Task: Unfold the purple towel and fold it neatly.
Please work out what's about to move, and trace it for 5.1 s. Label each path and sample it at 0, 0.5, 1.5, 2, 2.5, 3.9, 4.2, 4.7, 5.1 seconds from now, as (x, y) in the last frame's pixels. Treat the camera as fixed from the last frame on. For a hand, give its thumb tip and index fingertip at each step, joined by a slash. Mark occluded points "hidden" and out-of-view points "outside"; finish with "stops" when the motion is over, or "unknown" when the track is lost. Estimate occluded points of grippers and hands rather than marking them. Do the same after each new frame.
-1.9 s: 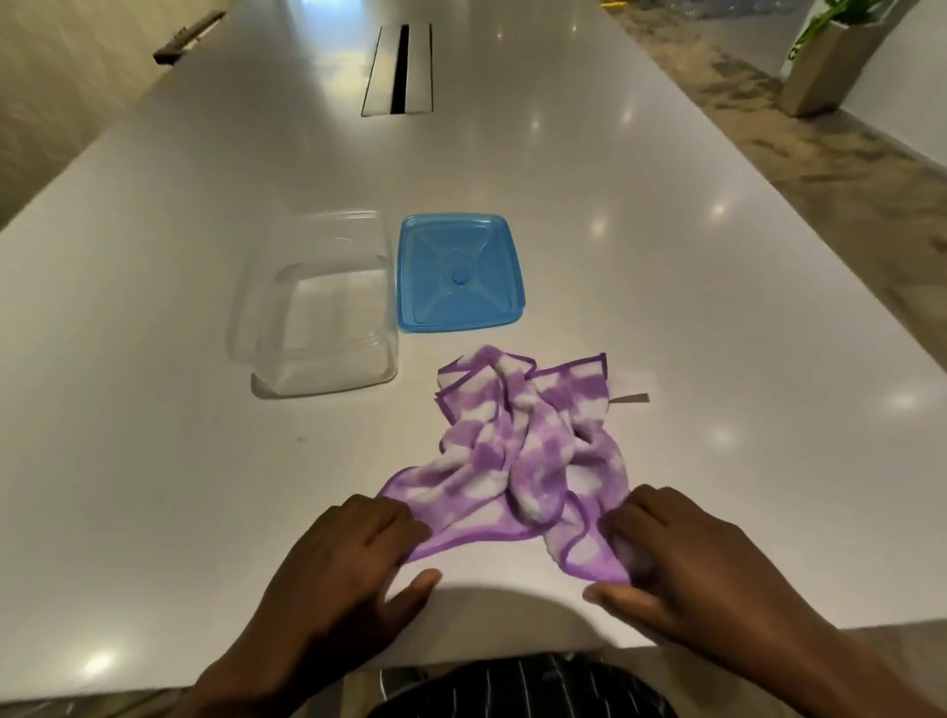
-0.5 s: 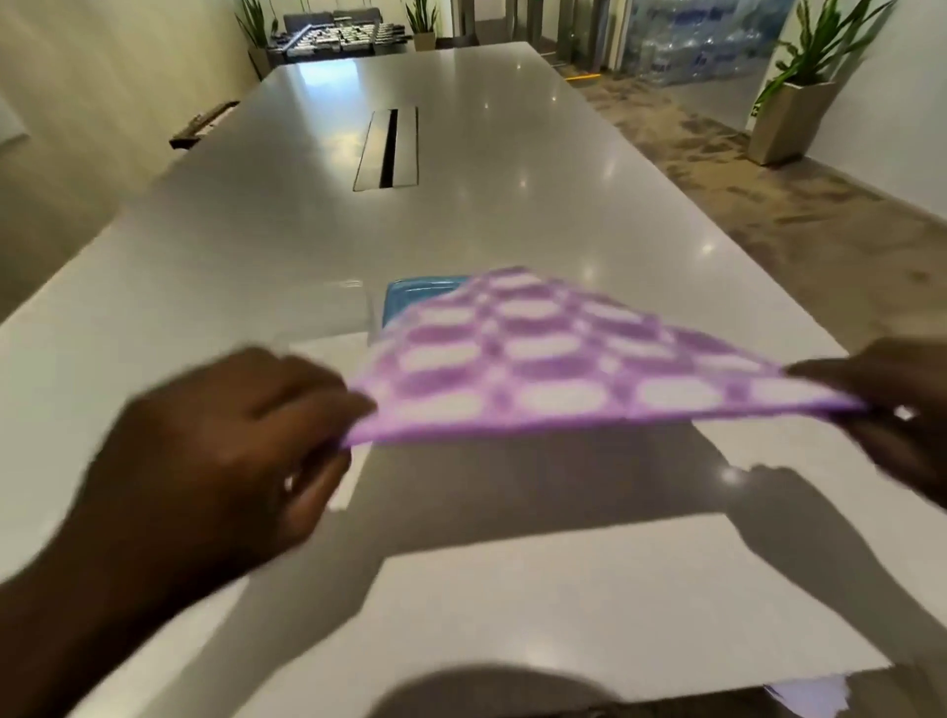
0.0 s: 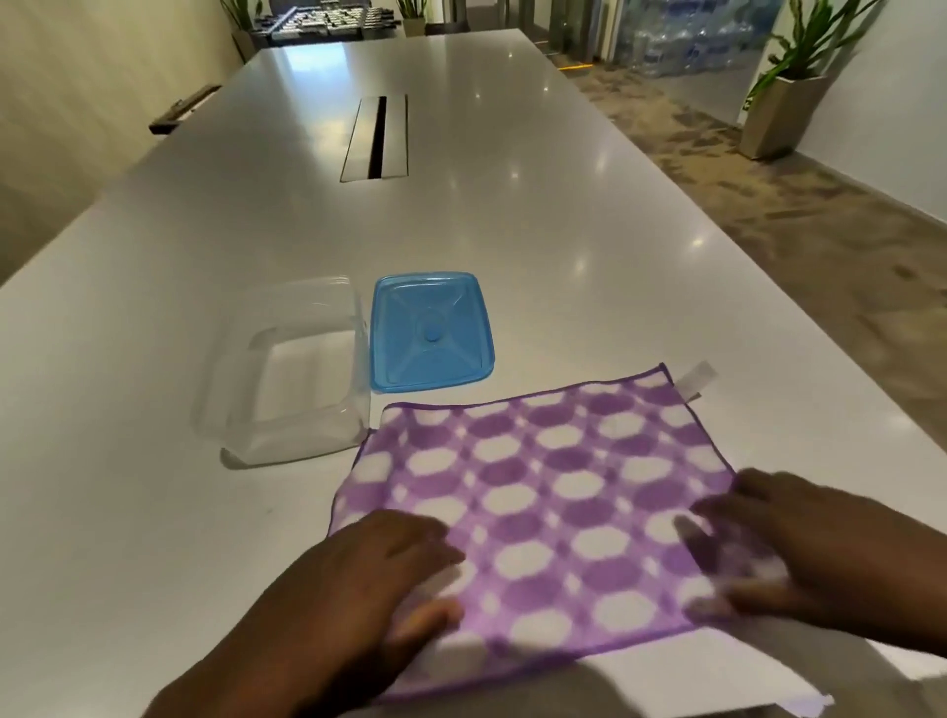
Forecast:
purple and white patterned towel: (540, 521) (556, 521) (570, 525) (571, 524) (587, 501) (582, 459) (586, 459) (585, 461) (573, 460)
left hand: (462, 612)/(466, 564) (508, 521)/(453, 427) (490, 493)/(431, 420) unknown
right hand: (709, 607)/(680, 509) (602, 467)/(617, 401) (667, 454)/(688, 399) (814, 658)/(786, 610) (854, 626)/(825, 613) (676, 462)/(679, 413) (745, 459)/(792, 457) (730, 463)/(782, 479) (696, 426)/(712, 398)

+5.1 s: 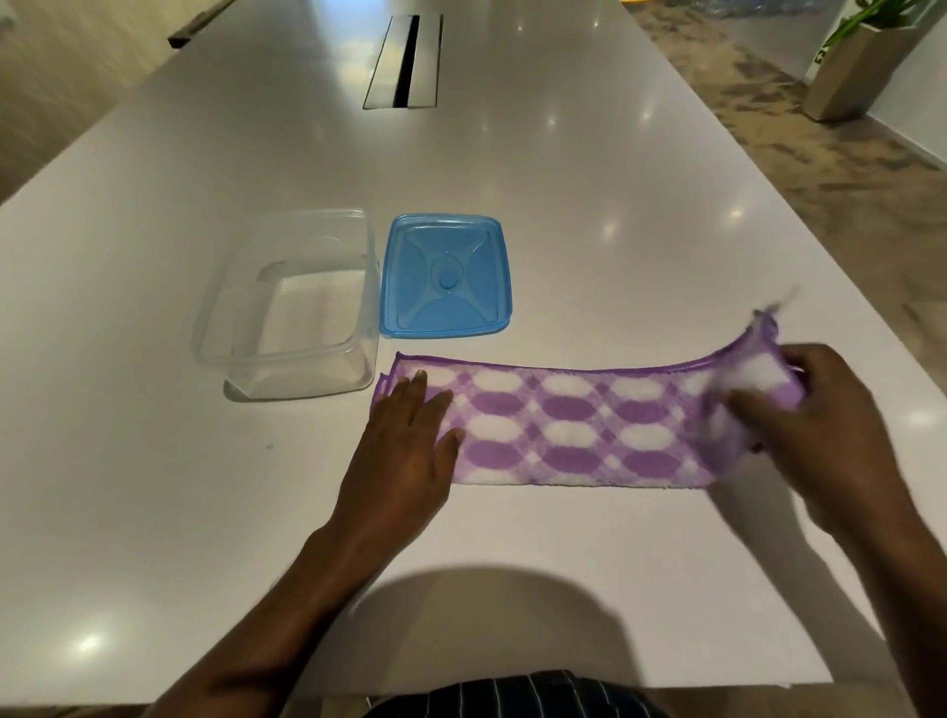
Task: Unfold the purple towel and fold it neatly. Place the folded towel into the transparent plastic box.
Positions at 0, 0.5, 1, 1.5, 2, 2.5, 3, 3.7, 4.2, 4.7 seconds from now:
purple and white patterned towel: (584, 423) (511, 399) (478, 407) (497, 419) (498, 422) (456, 375) (448, 392) (450, 421) (338, 282) (273, 238)
left hand: (458, 429)/(449, 390) (410, 433)/(427, 377) (470, 385)/(491, 336) (471, 416)/(446, 355) (471, 462)/(456, 412) (446, 427)/(448, 367) (436, 408)/(425, 366) (454, 435)/(422, 382) (315, 299)/(277, 249) (257, 249)/(232, 191)
right hand: (724, 400)/(747, 372) (395, 428)/(403, 344) (460, 414)/(468, 368) (539, 417)/(566, 358) (558, 436)/(598, 455) (435, 407)/(454, 351) (415, 474)/(408, 420) (467, 428)/(482, 428) (382, 294)/(387, 296) (299, 250)/(328, 229)

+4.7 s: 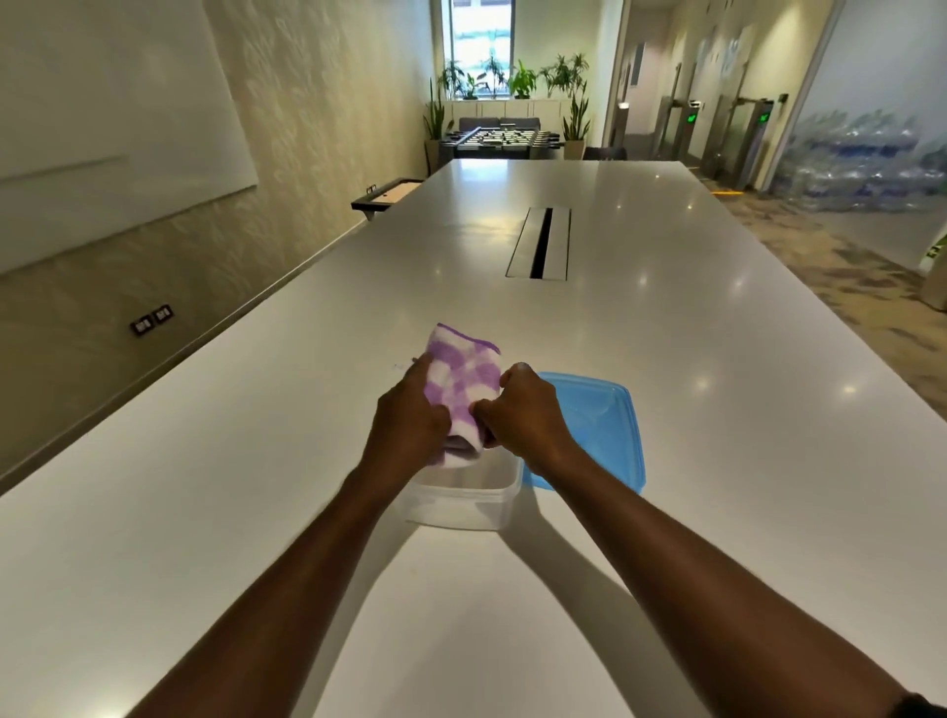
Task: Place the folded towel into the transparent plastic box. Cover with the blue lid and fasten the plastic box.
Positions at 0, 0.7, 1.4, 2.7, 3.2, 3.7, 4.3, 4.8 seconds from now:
purple and white patterned towel: (460, 391) (458, 420) (454, 435) stops
blue plastic lid: (587, 432) (587, 432) (587, 432) (562, 401) (462, 393) (458, 423) stops
transparent plastic box: (462, 481) (462, 481) (462, 481) (462, 481) (462, 481) (462, 481) (462, 481) (443, 439)
left hand: (448, 398)/(438, 352) (458, 443)/(450, 436) (604, 506)/(620, 462) (556, 462)/(539, 453) (385, 448)/(388, 451) (386, 462)/(392, 467) (395, 459)/(381, 443) (400, 451)/(405, 449)
right hand: (476, 402)/(498, 387) (467, 431)/(469, 421) (616, 525)/(615, 514) (579, 470)/(551, 484) (500, 440)/(505, 459) (499, 453)/(504, 468) (512, 440)/(510, 453) (512, 434)/(519, 471)

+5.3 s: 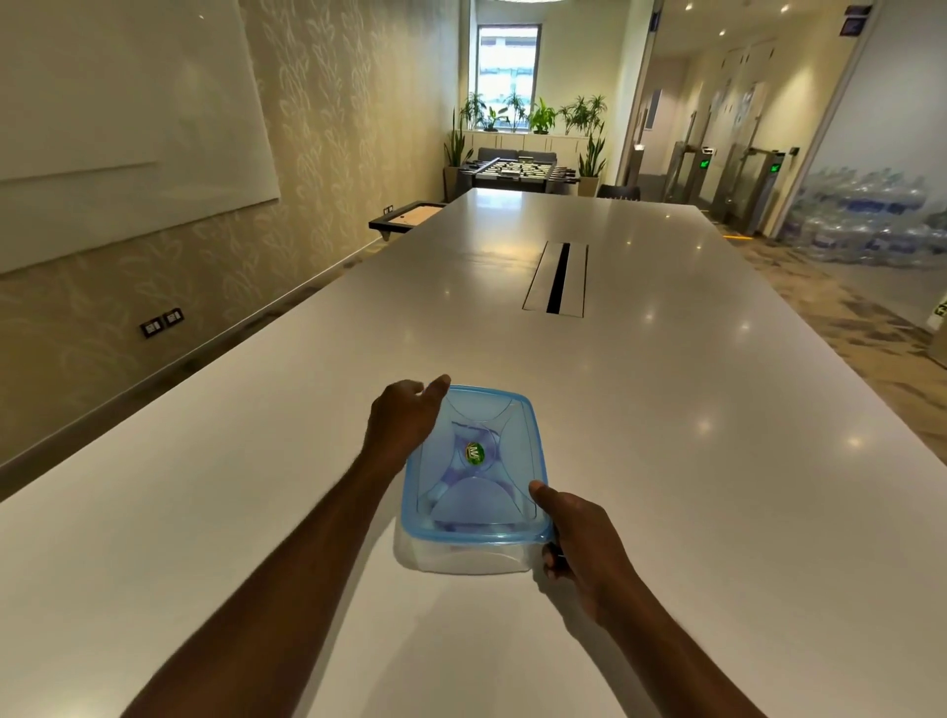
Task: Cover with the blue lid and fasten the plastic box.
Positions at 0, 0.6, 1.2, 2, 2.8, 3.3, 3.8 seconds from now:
right hand: (531, 484)/(538, 525) (530, 483)/(533, 522) (538, 481)/(526, 523) (519, 386)/(517, 415) (520, 390)/(520, 418) (510, 400)/(531, 399) (508, 426)/(523, 416)

